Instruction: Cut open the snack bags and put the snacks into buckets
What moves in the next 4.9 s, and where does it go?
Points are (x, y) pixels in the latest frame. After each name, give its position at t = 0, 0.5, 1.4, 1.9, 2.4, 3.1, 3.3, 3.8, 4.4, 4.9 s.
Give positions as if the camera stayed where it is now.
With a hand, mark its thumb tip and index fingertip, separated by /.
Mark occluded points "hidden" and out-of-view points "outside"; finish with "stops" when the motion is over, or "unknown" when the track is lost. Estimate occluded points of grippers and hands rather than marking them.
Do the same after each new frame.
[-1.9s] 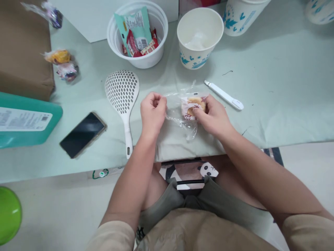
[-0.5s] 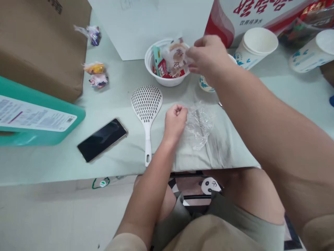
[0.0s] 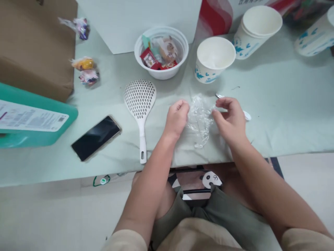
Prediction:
clear plastic wrap: (199, 121) (199, 117) (194, 124) (196, 126) (195, 118) (195, 115) (195, 114) (190, 111) (193, 103) (198, 110)
left hand: (187, 107)/(184, 112) (174, 100)/(173, 107) (182, 107)/(182, 110) (188, 103)/(186, 113) (177, 91)/(180, 102) (167, 85)/(170, 100) (164, 83)/(168, 100) (162, 88)/(163, 101) (197, 113)/(186, 106) (181, 132)/(189, 134)
right hand: (212, 111)/(216, 103) (221, 101)/(219, 104) (211, 105)/(210, 111) (209, 106)/(210, 113) (218, 97)/(215, 103) (219, 97)/(217, 107) (222, 94)/(218, 105) (221, 95)/(218, 94) (216, 101)/(219, 99) (215, 102)/(220, 99)

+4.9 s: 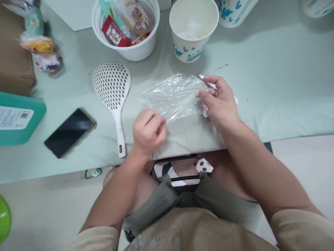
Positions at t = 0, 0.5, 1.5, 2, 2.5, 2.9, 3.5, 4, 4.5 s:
clear plastic wrap: (175, 97) (173, 101) (176, 102) (178, 107) (170, 103) (168, 122) (174, 131) (179, 129) (188, 119)
left hand: (156, 124)/(164, 125) (138, 132)/(147, 132) (158, 110)/(147, 99) (170, 130)/(168, 122) (152, 117)/(142, 118) (138, 101)/(128, 106) (175, 119)/(167, 101) (179, 113)/(174, 93) (161, 90)/(157, 80)
right hand: (194, 86)/(202, 82) (198, 91)/(205, 85) (199, 96)/(203, 89) (201, 95)/(202, 87) (200, 96)/(202, 88) (192, 115)/(190, 107) (195, 127)/(178, 118) (198, 128)/(184, 117) (205, 114)/(206, 77)

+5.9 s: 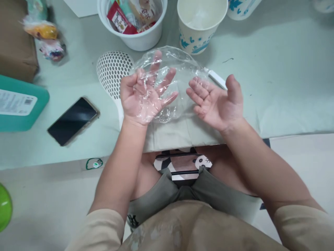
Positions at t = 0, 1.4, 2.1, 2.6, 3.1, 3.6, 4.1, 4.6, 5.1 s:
clear plastic wrap: (167, 80) (186, 89) (180, 89) (176, 83) (180, 88) (179, 85) (178, 90) (165, 97) (172, 103)
left hand: (137, 65)/(148, 85) (148, 83)/(147, 85) (158, 85)/(146, 77) (153, 80)/(135, 68) (157, 82)/(152, 85) (151, 77)/(146, 80) (154, 81)/(148, 88) (153, 77)/(137, 69) (156, 76)/(148, 69)
right hand: (225, 68)/(195, 83) (222, 82)/(226, 79) (206, 88)/(218, 73) (202, 88)/(212, 88) (198, 92)/(210, 92) (213, 82)/(219, 79) (212, 77)/(209, 93) (189, 126)/(186, 127) (185, 133)/(179, 139)

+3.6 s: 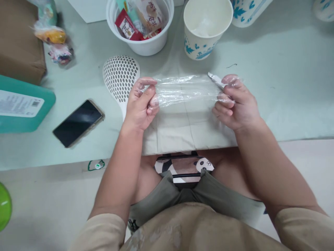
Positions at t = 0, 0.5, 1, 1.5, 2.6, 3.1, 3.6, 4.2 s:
clear plastic wrap: (185, 90) (184, 94) (171, 101) (177, 107) (192, 112) (198, 112) (192, 108) (190, 106)
left hand: (157, 82)/(153, 85) (161, 85)/(154, 92) (159, 82)/(144, 73) (162, 81)/(154, 74) (201, 111)/(190, 127) (193, 103)/(192, 114) (200, 101)/(191, 110) (187, 102)/(191, 105)
right hand: (219, 88)/(225, 85) (217, 82)/(214, 98) (194, 130)/(190, 130) (190, 137)/(183, 142) (199, 116)/(192, 114) (200, 123)/(202, 131) (188, 118)/(187, 121) (195, 107)/(190, 101)

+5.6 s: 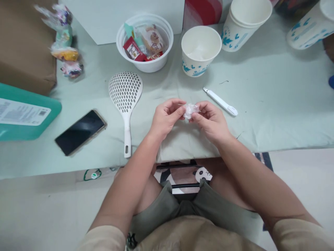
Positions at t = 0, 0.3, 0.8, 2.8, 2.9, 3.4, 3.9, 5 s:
clear plastic wrap: (190, 111) (187, 107) (178, 103) hidden hidden hidden hidden hidden
plastic-wrapped pink and red candy bundle: (72, 68) (72, 68) (72, 68) (66, 72) (69, 73) (75, 71) (153, 104) (184, 96)
left hand: (190, 108)/(187, 106) (186, 101)/(180, 104) (175, 102)/(176, 107) unknown
right hand: (190, 114)/(192, 111) (186, 107)/(191, 103) (171, 106)/(173, 97) (69, 83)/(69, 74) (72, 84)/(73, 76) (80, 86)/(71, 75) (178, 109)/(179, 101) unknown

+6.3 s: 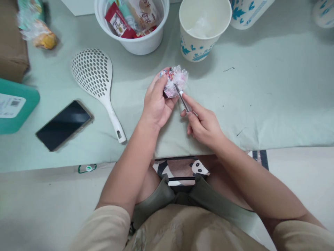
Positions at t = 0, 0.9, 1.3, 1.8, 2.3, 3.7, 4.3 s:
plastic-wrapped pink and red candy bundle: (174, 81) (166, 79) (187, 100) (172, 88) (182, 98) (181, 108) (171, 94)
white utility knife: (184, 103) (212, 90) (226, 91) stops
left hand: (165, 71)/(164, 67) (157, 70)/(159, 68) (193, 98)/(185, 91) (167, 75)/(163, 72) (186, 92)/(181, 79) (186, 117)/(189, 93) (171, 93)/(167, 79)
right hand: (187, 114)/(176, 96) (210, 100)/(208, 92) (197, 106)/(199, 95) (186, 119)/(187, 124) (196, 108)/(198, 104) (222, 87)/(213, 86) (173, 103)/(178, 107)

